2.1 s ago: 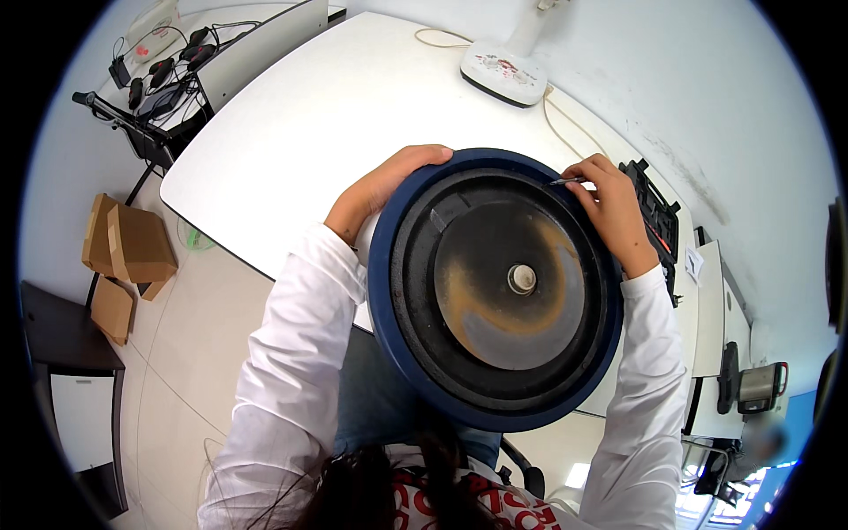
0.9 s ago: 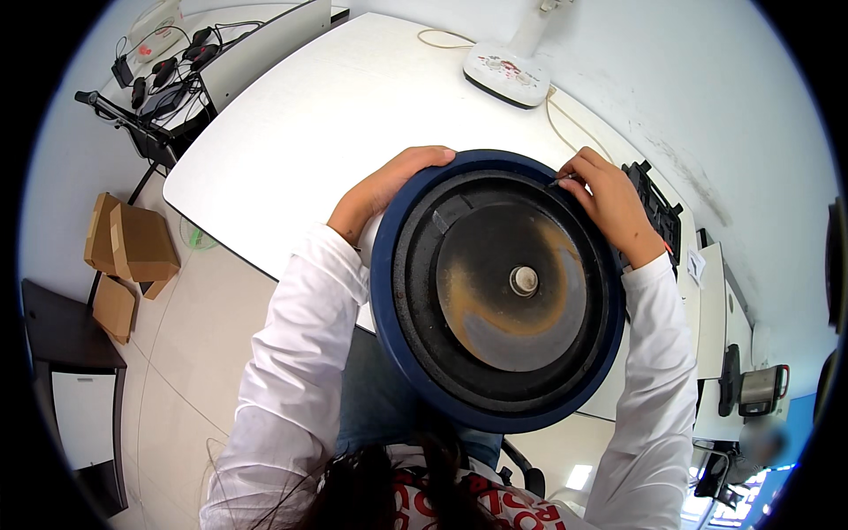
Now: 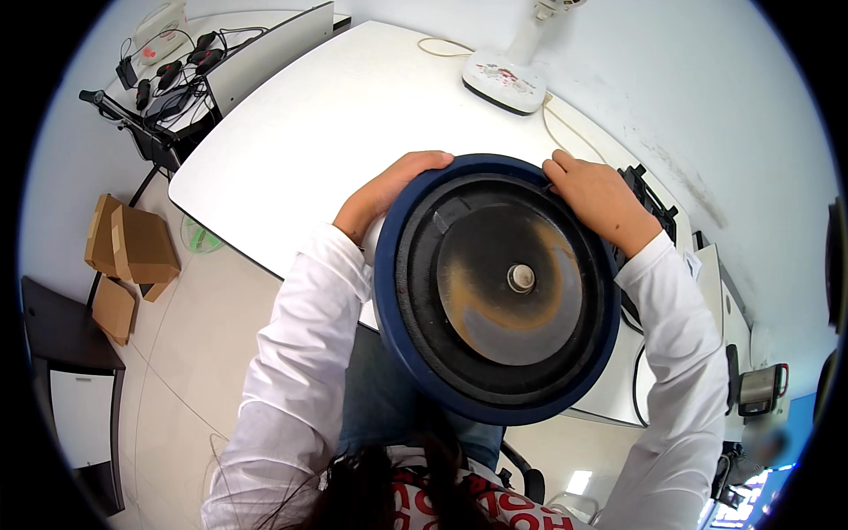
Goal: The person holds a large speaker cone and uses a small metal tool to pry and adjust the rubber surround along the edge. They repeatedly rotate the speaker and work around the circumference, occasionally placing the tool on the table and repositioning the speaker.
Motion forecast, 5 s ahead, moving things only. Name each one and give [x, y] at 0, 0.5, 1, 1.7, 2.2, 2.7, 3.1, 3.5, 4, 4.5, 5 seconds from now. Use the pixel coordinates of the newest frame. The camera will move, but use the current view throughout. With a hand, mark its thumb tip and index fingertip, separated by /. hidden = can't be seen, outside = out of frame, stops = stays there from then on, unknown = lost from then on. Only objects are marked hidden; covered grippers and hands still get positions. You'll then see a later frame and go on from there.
right hand: [557, 186]/[560, 177] [561, 194]/[560, 187] [546, 186]/[565, 183] [565, 192]/[562, 186] [549, 186]/[558, 182] [550, 188]/[561, 179] [565, 192]/[566, 184] [546, 183]/[563, 191] [556, 187]/[562, 179] [555, 191]/[563, 187] [542, 181]/[559, 199]

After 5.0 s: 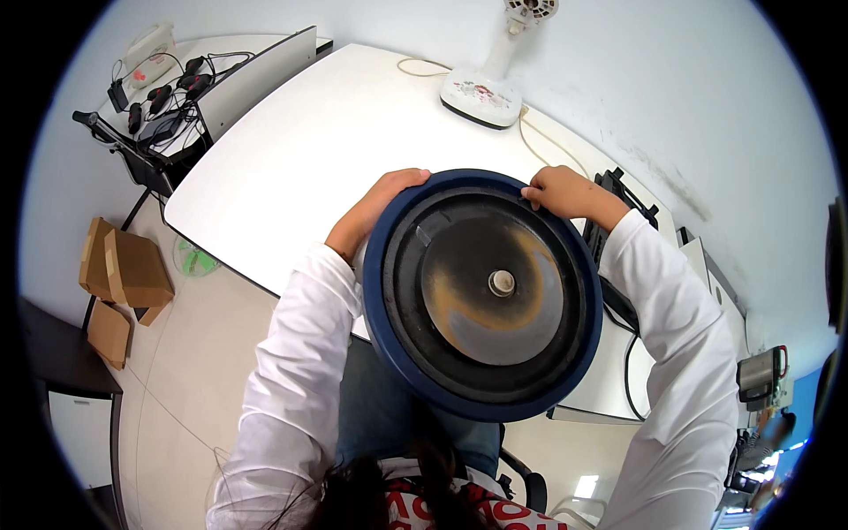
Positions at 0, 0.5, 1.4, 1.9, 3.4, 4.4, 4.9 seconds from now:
left hand: [426, 170]/[437, 189] [428, 170]/[439, 188] [432, 170]/[445, 189] [454, 175]/[457, 198] [446, 166]/[461, 202] stops
right hand: [520, 191]/[538, 208] [523, 195]/[536, 194] [531, 204]/[543, 203] [530, 200]/[541, 219] [548, 213]/[551, 202] [534, 201]/[548, 226] [533, 210]/[553, 211]

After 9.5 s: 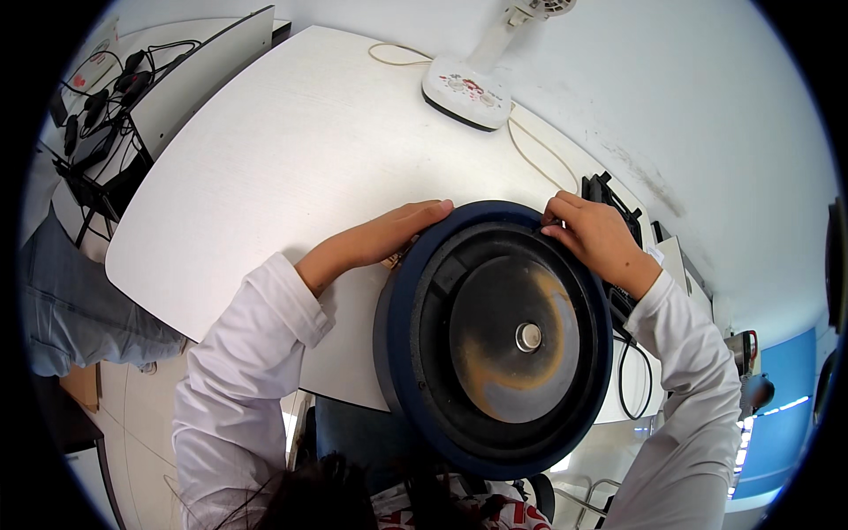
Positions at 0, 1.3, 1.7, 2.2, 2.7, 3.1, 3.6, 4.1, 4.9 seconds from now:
small metal screwdriver bit: [553, 224] [549, 228] [554, 230] [552, 227] [544, 232] [550, 230] [531, 240] [529, 243] [561, 232]
right hand: [549, 231]/[554, 222] [552, 231]/[555, 222] [558, 237]/[555, 228] [550, 229]/[557, 224] [550, 230]/[556, 226] [556, 236]/[551, 224] [546, 241]/[547, 225] [550, 247]/[546, 233] [567, 235]/[556, 223]

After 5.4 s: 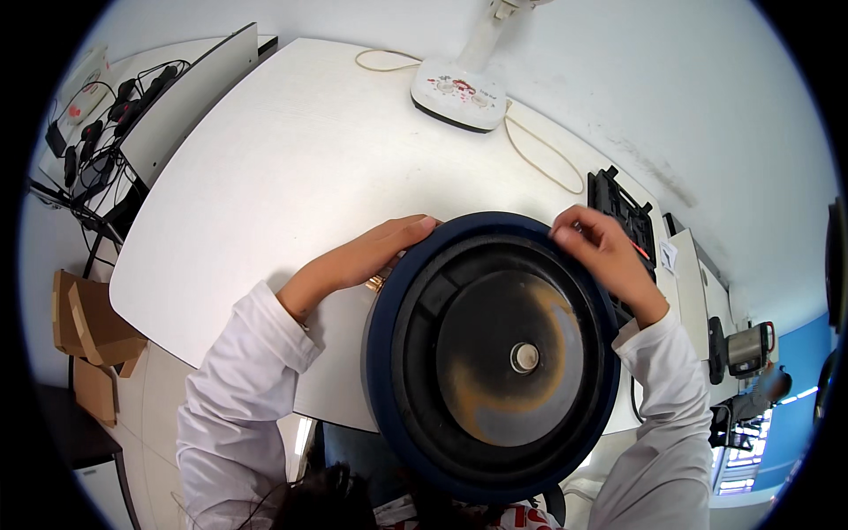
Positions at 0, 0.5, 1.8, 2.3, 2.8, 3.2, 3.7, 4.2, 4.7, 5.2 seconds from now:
round blue-rimmed appliance with metal plate (speaker): [498, 358] [499, 357] [503, 301] [501, 353] [508, 357] [539, 330] [553, 296] [546, 325] [469, 317] [464, 323]
small metal screwdriver bit: [572, 229] hidden [545, 268] [551, 369] [546, 466] [667, 364] [705, 268] [667, 329] [596, 414] [578, 427]
left hand: [434, 213]/[452, 232] [435, 213]/[447, 235] [422, 245]/[434, 241] [433, 235]/[451, 227] [434, 216]/[462, 214] [407, 200]/[414, 238] [411, 187]/[414, 229] [394, 211]/[413, 239] [379, 246]/[407, 238] [379, 255]/[402, 244]
right hand: [558, 235]/[551, 235] [539, 280]/[525, 270] [550, 273]/[557, 255] [686, 271]/[670, 275] [552, 476]/[564, 470] [694, 370]/[694, 356] [732, 267]/[725, 259] [697, 328]/[686, 322] [593, 412]/[612, 412] [573, 425]/[594, 428]

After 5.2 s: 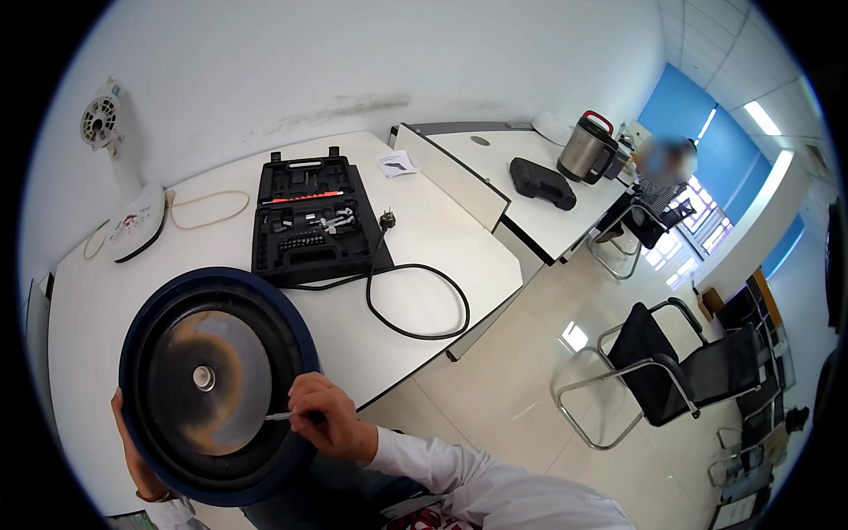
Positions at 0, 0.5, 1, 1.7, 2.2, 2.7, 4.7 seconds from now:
round blue-rimmed appliance with metal plate (speaker): [215, 384] [216, 383] [217, 385] [218, 385] [218, 385] [219, 385] [270, 364]
small metal screwdriver bit: [280, 416] [281, 411] [386, 353] hidden hidden hidden hidden
left hand: [121, 385]/[136, 368] [123, 387]/[137, 371] [123, 392]/[136, 378] [123, 391]/[140, 375] [120, 389]/[144, 373] [123, 391]/[141, 374] [187, 430]/[180, 403]
right hand: [286, 415]/[295, 408] [291, 406]/[296, 396] [395, 327]/[381, 337] [350, 366]/[340, 370] [344, 370]/[336, 374] [338, 376]/[331, 378] [435, 282]/[411, 278]

